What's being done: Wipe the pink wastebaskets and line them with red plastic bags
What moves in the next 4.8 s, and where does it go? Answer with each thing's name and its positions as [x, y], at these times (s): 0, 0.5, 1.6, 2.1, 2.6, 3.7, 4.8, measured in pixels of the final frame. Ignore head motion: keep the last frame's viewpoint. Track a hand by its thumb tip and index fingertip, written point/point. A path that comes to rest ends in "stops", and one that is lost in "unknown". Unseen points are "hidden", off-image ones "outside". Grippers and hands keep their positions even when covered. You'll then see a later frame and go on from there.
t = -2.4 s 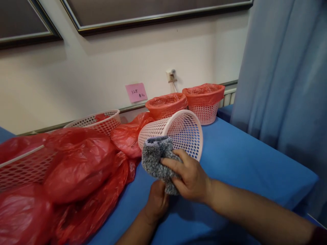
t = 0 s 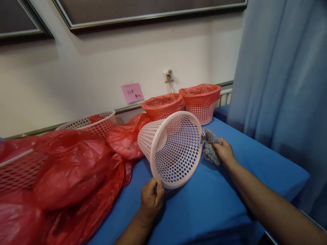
pink perforated wastebasket: [171, 148] [171, 128] [180, 135] stops
gray speckled cloth: [211, 148] hidden [188, 188] [198, 181] stops
red plastic bag: [95, 204] [95, 204] [95, 204] outside [73, 237] [154, 208] [113, 232]
left hand: [161, 181]/[164, 191] [135, 134]/[141, 149] [122, 198]/[118, 193] [114, 213]/[119, 208] [123, 205]/[126, 195] [104, 197]/[105, 181] outside/[24, 200]

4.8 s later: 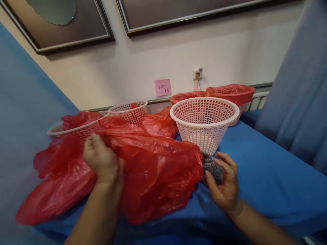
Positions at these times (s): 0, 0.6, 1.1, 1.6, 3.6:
red plastic bag: [156, 174] [155, 192] [146, 181] [139, 182] [154, 197]
right hand: [208, 172]/[214, 159] [178, 157]/[173, 156] [178, 164]/[172, 159] [176, 165]/[173, 162] [183, 158]/[183, 155]

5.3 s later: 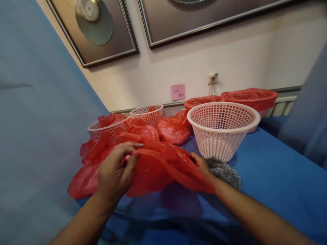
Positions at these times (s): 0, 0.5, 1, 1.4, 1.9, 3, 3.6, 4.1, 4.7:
red plastic bag: [163, 167] [180, 52] [217, 105] [217, 102] [214, 102] [232, 93] [220, 108] [227, 111] [226, 109]
left hand: [135, 151]/[139, 153] [108, 41]/[113, 61] [197, 87]/[194, 94] [200, 66]/[199, 75] [175, 68]/[177, 76] [205, 99]/[201, 102] [185, 117]/[185, 119] [200, 112]/[206, 103] [195, 120]/[199, 119]

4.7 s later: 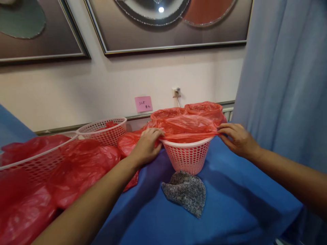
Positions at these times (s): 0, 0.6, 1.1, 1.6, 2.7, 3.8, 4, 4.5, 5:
pink perforated wastebasket: [188, 150] [188, 150] [188, 150] [185, 150] [180, 149] [182, 151] [188, 149] [191, 149] [187, 152]
gray speckled cloth: [186, 193] [186, 193] [186, 193] [186, 193] [186, 193] [186, 193] [186, 193] [186, 193] [169, 196]
red plastic bag: [187, 128] [188, 129] [187, 130] [186, 131] [184, 133] [183, 130] [187, 131] [195, 131] [191, 133]
left hand: [160, 142]/[164, 140] [166, 145]/[170, 143] [168, 152]/[172, 147] [164, 157]/[169, 150] unknown
right hand: [219, 135]/[216, 133] [220, 142]/[215, 140] [214, 150]/[207, 142] [203, 147]/[194, 146] [202, 149]/[195, 144] [194, 150]/[187, 148] [210, 145]/[203, 146] [194, 150]/[193, 148] [200, 150]/[198, 152]

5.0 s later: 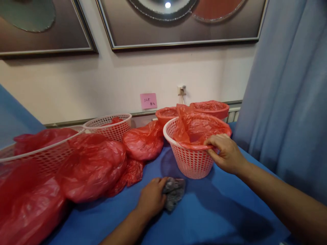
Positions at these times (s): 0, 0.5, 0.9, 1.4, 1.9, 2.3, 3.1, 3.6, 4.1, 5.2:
pink perforated wastebasket: [195, 149] [191, 160] [192, 159] [191, 159] [191, 157] [189, 157] [192, 156] [195, 155] [195, 158] [186, 159]
gray speckled cloth: [173, 192] [158, 173] stops
red plastic bag: [199, 130] [193, 136] [195, 138] [187, 140] [189, 141] [189, 141] [194, 137] [194, 139] [194, 142] [188, 144]
left hand: [162, 197]/[170, 182] [161, 140]/[169, 132] [164, 141]/[178, 141] [146, 160]/[150, 161] [154, 163]/[155, 166] [153, 156]/[156, 155] [162, 150]/[165, 140] [154, 151]/[158, 151] [172, 166]/[176, 167] [156, 156]/[158, 161]
right hand: [208, 148]/[206, 149] [214, 154]/[212, 155] [220, 156]/[215, 157] [217, 158]/[212, 151] [214, 160]/[211, 161] [210, 171]/[206, 164] [210, 157]/[200, 149] [210, 153]/[203, 149] [219, 146]/[214, 137] [199, 165]/[194, 159]

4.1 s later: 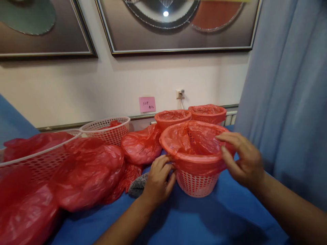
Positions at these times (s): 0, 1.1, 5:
pink perforated wastebasket: [196, 162] [188, 163] [184, 159]
red plastic bag: [194, 146] [188, 148] [182, 145]
left hand: [173, 171]/[177, 171] [156, 161]/[158, 165] [148, 159]/[150, 160]
right hand: [220, 150]/[214, 141] [200, 169]/[195, 163] [207, 159]/[201, 149]

